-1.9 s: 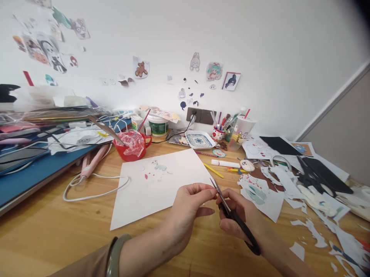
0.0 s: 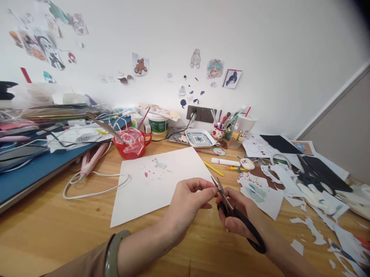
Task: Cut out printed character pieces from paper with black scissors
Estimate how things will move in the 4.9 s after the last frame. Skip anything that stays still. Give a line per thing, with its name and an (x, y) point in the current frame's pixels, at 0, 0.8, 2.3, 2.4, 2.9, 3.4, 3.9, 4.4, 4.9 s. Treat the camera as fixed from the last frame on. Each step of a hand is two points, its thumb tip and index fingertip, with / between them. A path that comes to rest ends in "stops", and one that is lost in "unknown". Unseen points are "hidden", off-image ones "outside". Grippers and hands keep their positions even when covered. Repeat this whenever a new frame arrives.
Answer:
black-handled scissors: (231, 212) (232, 213) (233, 215) (232, 215) (232, 214) (232, 213) (233, 206) (247, 200) (246, 199)
tiny paper cutout: (219, 190) (220, 192) (220, 194) (220, 194) (220, 192) (220, 192) (219, 189) (225, 201) (227, 203)
left hand: (218, 188)/(218, 193) (219, 191)/(218, 194) (221, 193)/(219, 194) (221, 192)/(218, 194) (219, 192)/(218, 194) (220, 192)/(218, 195) (219, 189)/(217, 191) (227, 201)/(223, 205) (228, 204)/(223, 206)
right hand: (225, 220)/(218, 205) (227, 225)/(218, 206) (230, 231)/(217, 206) (230, 232)/(216, 206) (231, 231)/(217, 207) (232, 233)/(217, 207) (224, 216)/(223, 203) (226, 200)/(233, 188) (229, 205)/(233, 189)

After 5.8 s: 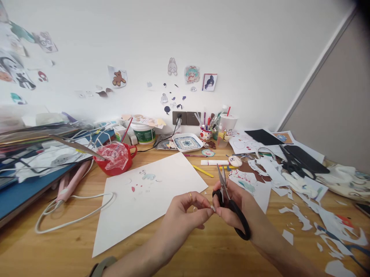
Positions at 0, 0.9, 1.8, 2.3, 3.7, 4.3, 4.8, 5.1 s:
black-handled scissors: (227, 199) (228, 197) (215, 215) (216, 214) (216, 218) (216, 211) stops
tiny paper cutout: (213, 209) (208, 201) (201, 194) (201, 194) (200, 195) stops
left hand: (214, 209)/(210, 212) (209, 203)/(207, 204) (201, 193)/(198, 197) (201, 193)/(199, 197) (202, 194)/(199, 199) (199, 195)/(198, 197) stops
right hand: (216, 212)/(214, 193) (212, 203)/(215, 191) (204, 227)/(203, 212) (206, 212)/(208, 202) (208, 229)/(205, 215) (211, 210)/(211, 204) (214, 209)/(211, 198) (217, 209)/(212, 200)

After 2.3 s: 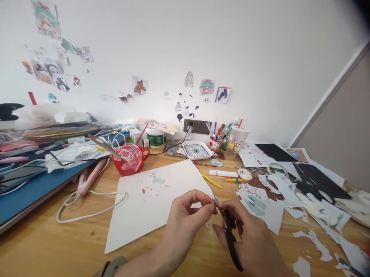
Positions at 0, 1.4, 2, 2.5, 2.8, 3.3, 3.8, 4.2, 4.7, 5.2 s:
black-handled scissors: (227, 227) (227, 231) (227, 224) (226, 222) (226, 222) (226, 221) (227, 221) (230, 223) (239, 217) (240, 210)
tiny paper cutout: (215, 204) (214, 205) (213, 205) (212, 206) (212, 206) (213, 206) (212, 206) (214, 204) (219, 214) (221, 216)
left hand: (215, 204)/(213, 207) (215, 204)/(212, 209) (213, 205)/(212, 207) (212, 203)/(212, 206) (212, 205)/(211, 209) (212, 203)/(211, 207) (212, 204)/(211, 208) (212, 203)/(212, 206) (220, 212)/(219, 216) (220, 213)/(224, 221)
right hand: (217, 224)/(219, 214) (219, 241)/(217, 226) (223, 222)/(223, 216) (225, 221)/(223, 210) (228, 222)/(224, 212) (227, 220)/(224, 213) (227, 219)/(225, 214) (222, 219)/(225, 217) (221, 215)/(228, 205) (223, 216)/(227, 203)

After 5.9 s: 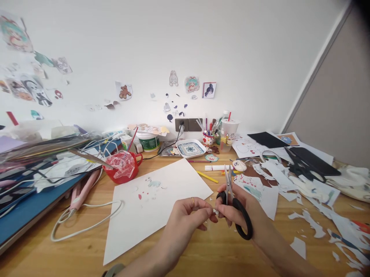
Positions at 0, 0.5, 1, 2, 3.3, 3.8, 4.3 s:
black-handled scissors: (232, 199) (230, 199) (226, 198) (223, 207) (222, 204) (208, 213) (259, 202)
tiny paper cutout: (215, 212) (216, 212) (161, 191) hidden hidden hidden hidden
left hand: (211, 208)/(216, 214) (213, 210)/(217, 216) (158, 194)/(162, 197) (148, 200)/(152, 201) (143, 217)/(154, 212) (155, 216)/(162, 213) (193, 241)/(204, 237)
right hand: (216, 207)/(219, 194) (216, 207)/(217, 195) (210, 204)/(212, 198) (206, 212)/(211, 205) (208, 213)/(210, 203) (206, 217)/(202, 208) (249, 201)/(246, 193)

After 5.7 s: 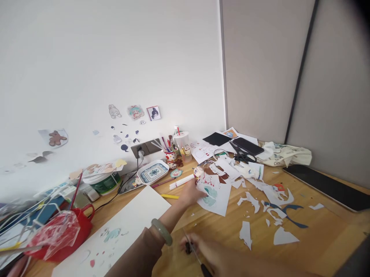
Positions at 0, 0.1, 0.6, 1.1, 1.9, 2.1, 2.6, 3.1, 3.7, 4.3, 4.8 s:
black-handled scissors: (197, 258) (207, 251) (193, 211) (197, 193) (190, 194) (193, 187) (183, 199) (187, 193) (190, 189) (181, 208) (195, 187)
paper sheet with teal and red character prints: (213, 193) (207, 186) (134, 182) (136, 200) (155, 220) (145, 210) (147, 204) (152, 210) (160, 220) (150, 248) (124, 219)
left hand: (207, 196)/(202, 184) (203, 189)/(199, 184) (135, 189)/(134, 187) (142, 208)/(140, 203) (143, 217)/(146, 214) (138, 214)/(140, 211) (147, 217)/(149, 208) (136, 216)/(138, 211) (150, 223)/(157, 214) (147, 231)/(146, 202) (117, 207)/(133, 210)
right hand: outside/(177, 252) outside/(188, 235) (188, 206)/(184, 203) (186, 194)/(185, 188) (175, 202)/(177, 187) (178, 194)/(181, 180) (169, 207)/(176, 199) (176, 200)/(179, 189) (179, 196)/(180, 183) (171, 219)/(167, 203) (182, 186)/(184, 179)

